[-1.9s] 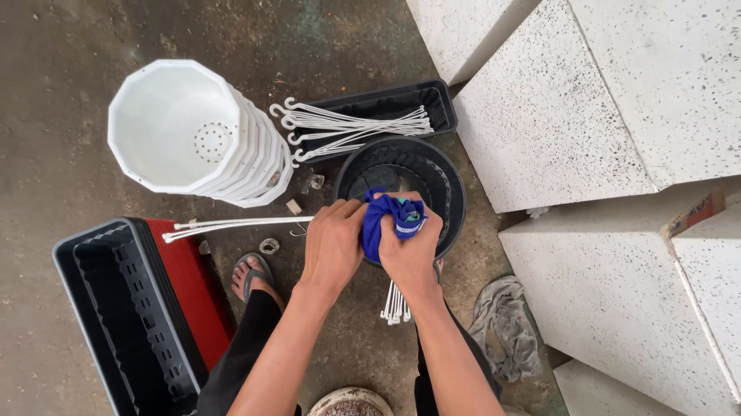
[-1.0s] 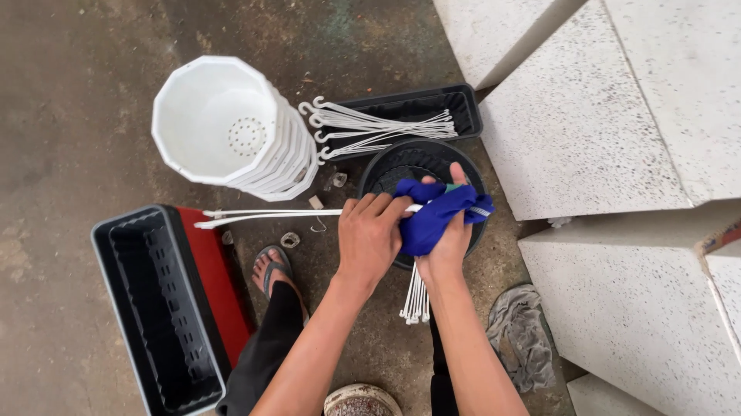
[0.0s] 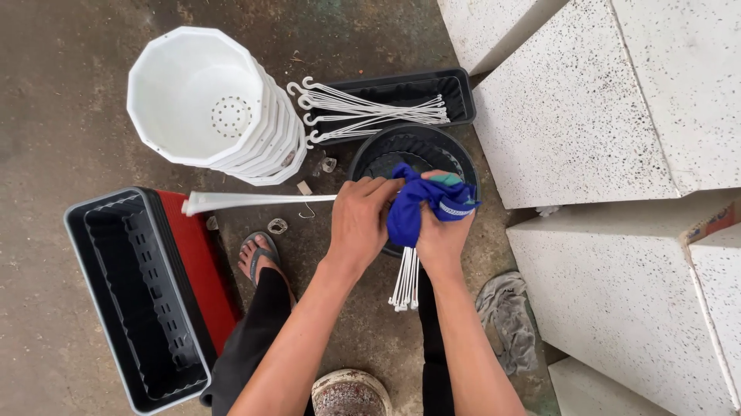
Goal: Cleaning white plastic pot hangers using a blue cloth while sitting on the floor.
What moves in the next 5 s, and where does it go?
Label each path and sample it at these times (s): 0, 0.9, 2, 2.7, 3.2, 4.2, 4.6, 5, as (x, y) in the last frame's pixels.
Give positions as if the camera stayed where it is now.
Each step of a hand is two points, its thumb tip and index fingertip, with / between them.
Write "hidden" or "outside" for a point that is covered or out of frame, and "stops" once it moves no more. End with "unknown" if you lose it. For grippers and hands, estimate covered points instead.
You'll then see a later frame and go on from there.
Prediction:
blue cloth with teal trim: (426, 201) (427, 199) (432, 200) (442, 202) (434, 202) (443, 192) (444, 184) (471, 187)
white three-strand plastic pot hanger: (301, 199) (314, 237) (311, 230) (323, 227) (307, 226) (317, 221) (330, 219) (327, 222)
left hand: (392, 190)/(410, 188) (395, 207)/(408, 194) (403, 197)/(417, 192) (403, 195)/(409, 206) (401, 191)/(400, 202) (405, 192)/(384, 189) (394, 195)/(417, 156) (417, 200)/(428, 173)
right hand: (416, 183)/(421, 178) (421, 199)/(428, 165) (427, 200)/(423, 177) (448, 178)/(442, 182) (451, 176)/(437, 163) (434, 172)/(421, 162) (431, 180)/(439, 173) (475, 177)/(474, 163)

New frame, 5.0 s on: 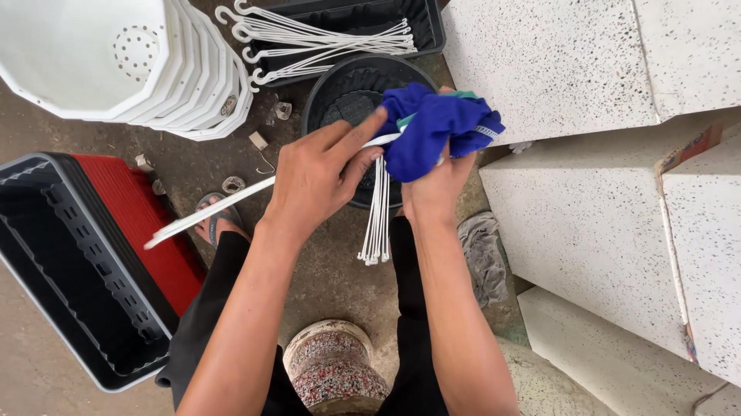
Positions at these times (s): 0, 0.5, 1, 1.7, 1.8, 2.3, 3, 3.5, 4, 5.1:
blue cloth with teal trim: (438, 127) (389, 129) (418, 131) (380, 143) (367, 151) (385, 135) (393, 113) (391, 134) (399, 134) (358, 150)
white three-strand plastic pot hanger: (271, 181) (256, 187) (262, 186) outside outside (505, 67) (457, 56) (431, 88) (432, 89) (383, 86)
left hand: (376, 147)/(387, 113) (343, 134)/(365, 129) (356, 138)/(373, 134) (344, 116)/(348, 79) (329, 117)/(349, 98) (335, 160)/(355, 160) (344, 138)/(353, 132) (347, 145)/(361, 129) (348, 180)/(358, 171) (322, 171)/(331, 173)
right hand: (442, 115)/(440, 98) (364, 131)/(377, 108) (399, 123)/(399, 111) (354, 127)/(350, 141) (345, 137)/(344, 154) (376, 134)/(382, 120) (396, 125)/(408, 88) (372, 125)/(376, 110) (391, 122)/(384, 123) (358, 149)/(357, 155)

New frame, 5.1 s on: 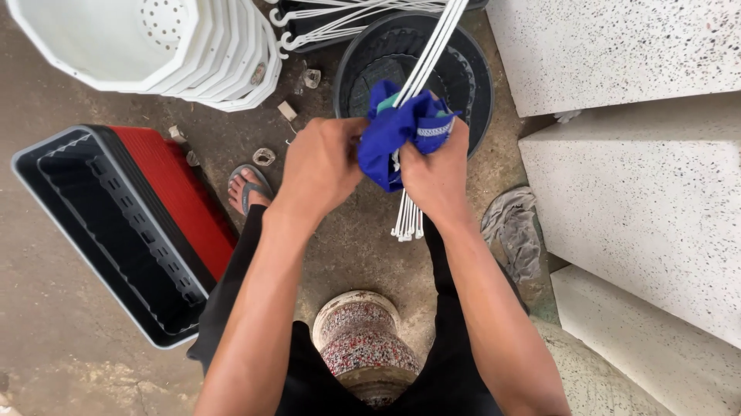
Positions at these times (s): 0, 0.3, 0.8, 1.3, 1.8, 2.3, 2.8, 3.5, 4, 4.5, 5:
blue cloth with teal trim: (401, 129) (415, 129) (388, 119) (407, 107) (428, 133) (399, 208) (402, 194) (395, 233) (402, 248) (399, 225) (459, 199)
white three-strand plastic pot hanger: (428, 58) (455, 48) outside outside outside (457, 75) (488, 80) (437, 118) (438, 130) (382, 134) (329, 119)
left hand: (360, 151)/(370, 154) (365, 171)/(368, 169) (351, 149)/(354, 156) (369, 143)/(376, 146) (391, 171)/(392, 182) (368, 253)/(372, 224) (361, 232)/(365, 231) (361, 238)/(373, 239) (368, 233)/(381, 242) (382, 260)/(387, 246) (371, 227)/(370, 224)
right hand: (401, 128)/(399, 135) (416, 118)/(415, 132) (383, 109)/(388, 123) (407, 91)/(410, 113) (433, 128)/(432, 134) (400, 202)/(398, 207) (407, 191)/(404, 196) (395, 221)/(389, 233) (401, 230)/(397, 248) (402, 220)/(402, 226) (477, 205)/(458, 196)

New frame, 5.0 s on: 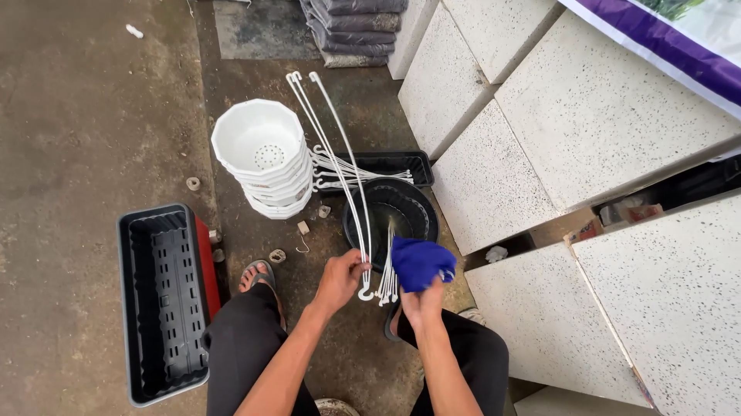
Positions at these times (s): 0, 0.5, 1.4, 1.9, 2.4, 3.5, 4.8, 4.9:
blue cloth with teal trim: (421, 262) (390, 268) (380, 276) (378, 284) (397, 250) (365, 268) (381, 227) (368, 261)
white three-strand plastic pot hanger: (352, 196) (456, 219) (430, 193) (422, 206) (417, 216) (409, 194) (384, 207) (399, 211)
left hand: (366, 266)/(366, 265) (366, 281)/(370, 266) (364, 290)/(372, 266) (358, 304)/(360, 294) (368, 291)/(368, 287) (345, 279)/(343, 286) (343, 284)/(341, 296) (347, 278)/(345, 290)
right hand: (433, 265)/(421, 261) (389, 265)/(385, 268) (378, 270)/(380, 274) (376, 280)/(374, 284) (394, 247)/(394, 252) (365, 268)/(369, 264) (375, 234)/(376, 224) (363, 264)/(366, 255)

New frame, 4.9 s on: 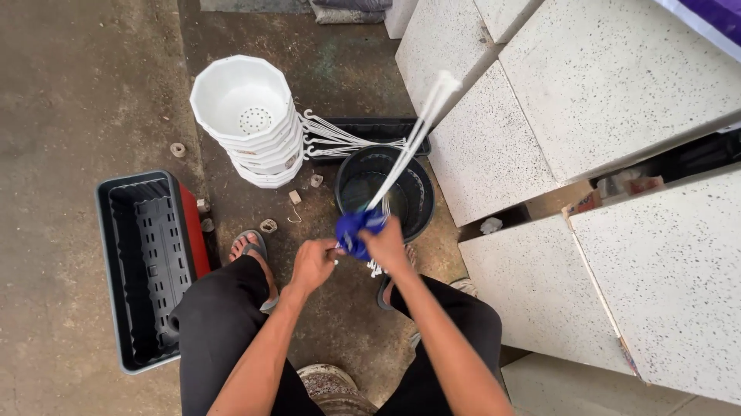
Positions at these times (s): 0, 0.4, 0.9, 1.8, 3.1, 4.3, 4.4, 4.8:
blue cloth with teal trim: (358, 231) (365, 225) (414, 172) (391, 185) (396, 176) (388, 175) (383, 173) (381, 184)
white three-strand plastic pot hanger: (391, 179) (380, 192) (375, 210) (367, 172) (358, 137) (355, 144) (357, 144) (334, 151)
left hand: (337, 248)/(334, 260) (335, 264)/(333, 272) (326, 264)/(324, 264) (362, 207)/(363, 151) (388, 169)/(399, 162) (381, 169)/(380, 168) (378, 170)/(379, 172) (380, 178)/(384, 171)
right hand: (353, 234)/(355, 225) (366, 230)/(366, 222) (409, 164)/(407, 166) (397, 175)/(386, 175) (384, 168)/(379, 158) (386, 180)/(382, 173) (381, 176)/(374, 161) (373, 189)/(377, 180)

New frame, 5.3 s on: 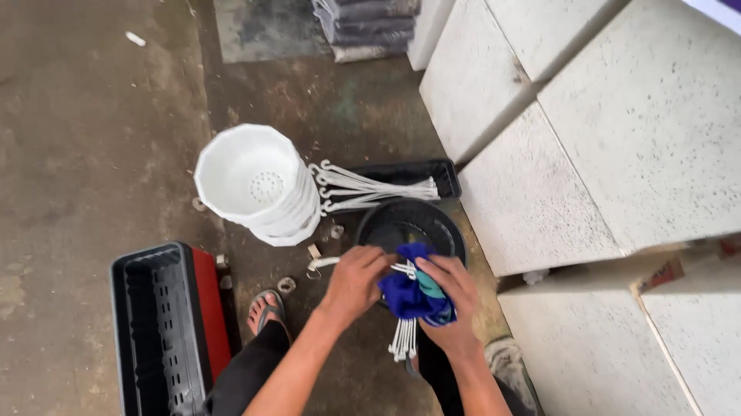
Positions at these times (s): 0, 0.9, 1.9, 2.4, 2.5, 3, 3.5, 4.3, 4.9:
blue cloth with teal trim: (415, 287) (439, 246) (418, 244) (422, 239) (427, 241) (424, 235) (451, 224) (417, 238) (454, 229)
white three-strand plastic pot hanger: (345, 261) (358, 246) (331, 249) (328, 249) (333, 242) (340, 249) (358, 256) (329, 261) (352, 252)
left hand: (384, 264)/(390, 271) (377, 232)/(393, 247) (377, 246)/(386, 250) (373, 239)/(386, 243) (377, 238)/(389, 245) (379, 238)/(386, 243) (387, 241)/(393, 253) (379, 246)/(386, 247) (376, 238)/(384, 248)
right hand: (408, 289)/(414, 258) (444, 229)/(443, 215) (417, 251)/(422, 234) (418, 229)/(417, 216) (427, 234)/(429, 231) (411, 236)/(418, 217) (443, 212)/(439, 208) (412, 228)/(409, 235) (469, 229)/(448, 222)

